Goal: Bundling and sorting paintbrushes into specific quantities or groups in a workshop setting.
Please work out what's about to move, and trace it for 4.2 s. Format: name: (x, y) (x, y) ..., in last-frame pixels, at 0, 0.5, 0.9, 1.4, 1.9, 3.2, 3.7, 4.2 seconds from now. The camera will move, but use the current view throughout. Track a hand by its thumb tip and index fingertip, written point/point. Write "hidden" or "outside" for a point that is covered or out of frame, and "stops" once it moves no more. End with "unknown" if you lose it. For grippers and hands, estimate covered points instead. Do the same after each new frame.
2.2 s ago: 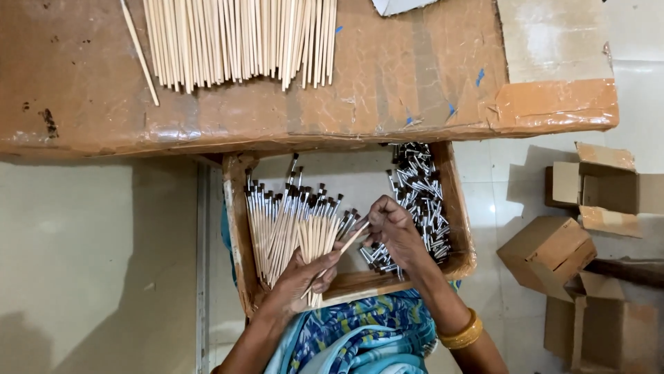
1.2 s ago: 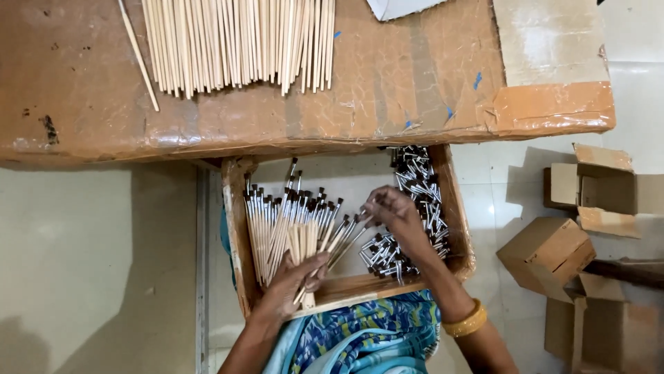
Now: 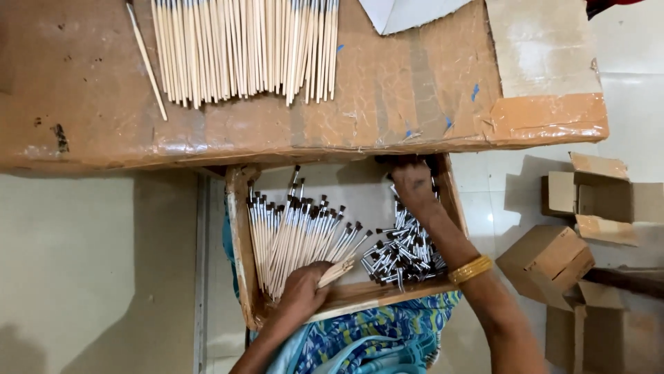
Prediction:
small bunch of wooden brush handles: (330, 275) (312, 256) (319, 265) (341, 274) (297, 261) (300, 263) (320, 262) (334, 268)
left hand: (327, 278)/(333, 269) (329, 260)/(327, 242) (339, 259)/(348, 252) (334, 277)/(342, 257) (308, 269)/(312, 259) (312, 268)/(315, 261) (338, 258)/(347, 250) (328, 271)/(333, 254)
right hand: (399, 177)/(396, 172) (403, 188)/(400, 183) (384, 217)/(379, 220) (365, 231)/(363, 237) (376, 204)/(372, 191) (389, 188)/(388, 178) (378, 213)/(372, 216) (363, 221)/(360, 224)

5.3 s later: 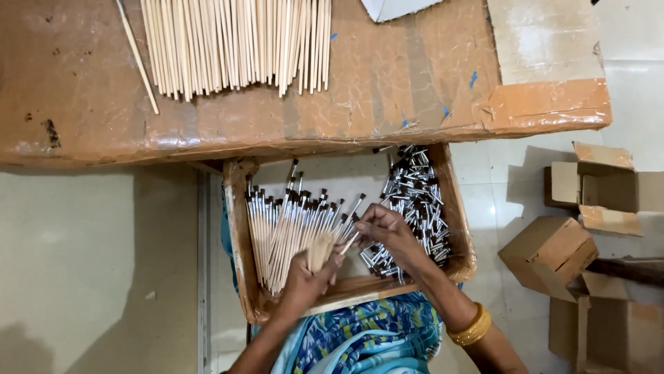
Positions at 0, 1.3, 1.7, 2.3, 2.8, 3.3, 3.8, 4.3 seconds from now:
small bunch of wooden brush handles: (319, 255) (318, 265) (324, 258) (298, 260) (317, 259) (300, 262) (309, 261) (320, 258)
wooden paintbrush: hidden hidden hidden hidden hidden hidden (335, 243) (351, 245)
left hand: (338, 261)/(341, 255) (333, 258)/(342, 252) (328, 260)/(332, 247) (315, 258)/(320, 257) (336, 257)/(343, 251) (310, 266)/(311, 256) (326, 256)/(332, 245) (343, 256)/(348, 248)
right hand: (361, 224)/(360, 227) (374, 214)/(375, 217) (366, 216)/(362, 215) (380, 180)/(374, 167) (363, 218)/(364, 222) (412, 162)/(405, 151) (394, 182)/(394, 174) (370, 220)/(371, 223)

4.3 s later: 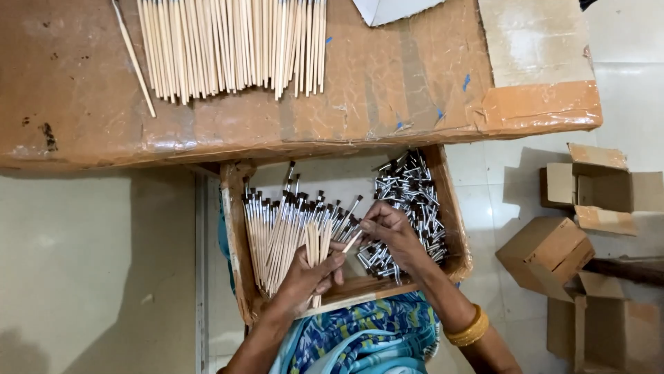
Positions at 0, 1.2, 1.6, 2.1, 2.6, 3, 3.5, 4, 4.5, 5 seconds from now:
small bunch of wooden brush handles: (316, 261) (321, 259) (329, 258) (298, 260) (310, 262) (311, 263) (319, 264) (291, 263) (293, 256) (296, 263)
left hand: (340, 259)/(344, 250) (340, 254)/(348, 250) (326, 266)/(331, 251) (311, 257)/(314, 244) (328, 255)/(335, 247) (330, 259)/(338, 248) (334, 269)/(338, 264) (300, 266)/(305, 260) (302, 260)/(306, 258) (310, 263)/(312, 249)
right hand: (366, 222)/(367, 225) (377, 216)/(372, 218) (355, 221)/(357, 226) (373, 188)/(365, 175) (366, 217)/(359, 219) (372, 216)/(368, 217) (362, 232)/(360, 238) (385, 199)/(378, 190) (375, 197)/(372, 188) (379, 195)/(380, 190)

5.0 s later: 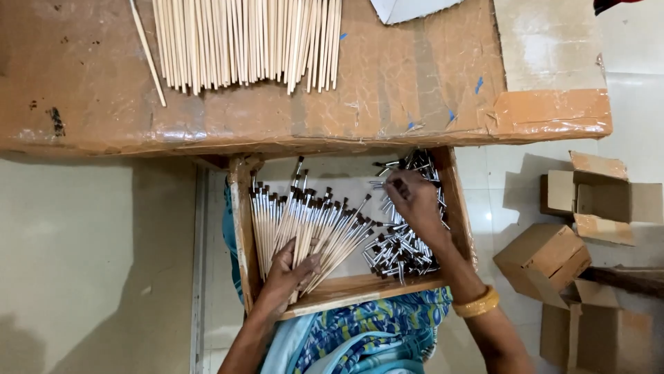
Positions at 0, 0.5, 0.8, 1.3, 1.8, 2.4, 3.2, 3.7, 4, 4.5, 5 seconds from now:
small bunch of wooden brush handles: (301, 255) (317, 262) (331, 258) (300, 251) (321, 261) (313, 258) (297, 251) (319, 260) (318, 254) (299, 250) (314, 263)
left hand: (315, 255)/(317, 242) (337, 259)/(345, 253) (326, 267)/(331, 250) (313, 256)/(317, 252) (339, 256)/(350, 248) (338, 260)/(338, 253) (306, 255)/(311, 251) (334, 253)/(342, 243) (339, 255)/(346, 249) (306, 258)/(309, 248) (331, 253)/(339, 245)
right hand: (385, 189)/(387, 184) (376, 219)/(373, 224) (360, 223)/(359, 229) (387, 186)/(385, 181) (376, 215)/(373, 218) (364, 221)/(361, 224) (376, 181)/(373, 171) (372, 206)/(368, 208) (363, 219)/(362, 222) (362, 191)/(359, 174) (370, 209)/(368, 212)

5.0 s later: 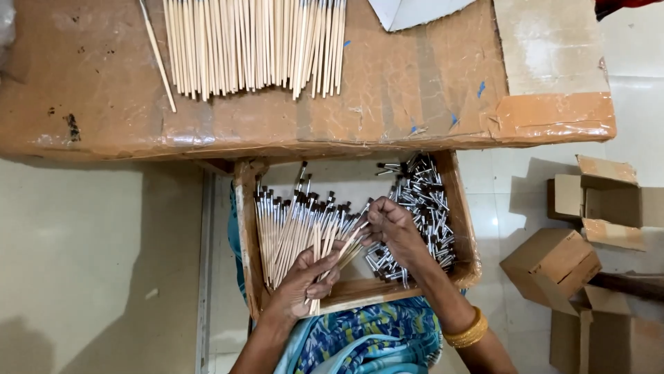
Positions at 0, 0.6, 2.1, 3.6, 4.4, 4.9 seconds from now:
small bunch of wooden brush handles: (316, 267) (301, 261) (306, 264) (296, 252) (327, 273) (323, 262)
left hand: (334, 257)/(341, 249) (310, 266)/(312, 251) (313, 265)/(316, 261) (301, 258)/(306, 249) (340, 259)/(349, 254) (325, 257)/(329, 249)
right hand: (372, 213)/(370, 216) (382, 189)/(379, 179) (384, 206)/(380, 192) (393, 179)/(393, 181) (379, 219)/(379, 222) (369, 210)/(367, 209)

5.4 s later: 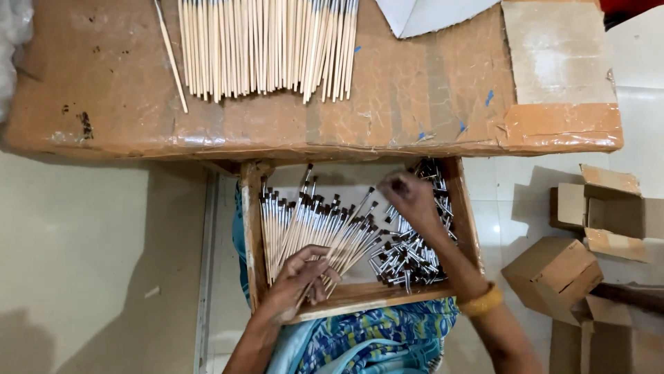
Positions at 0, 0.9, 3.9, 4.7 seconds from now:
thick bundle of wooden brush handles: hidden hidden outside (465, 69)
right hand: (385, 192)/(385, 191) (356, 253)/(352, 247) outside (421, 97)/(449, 62)

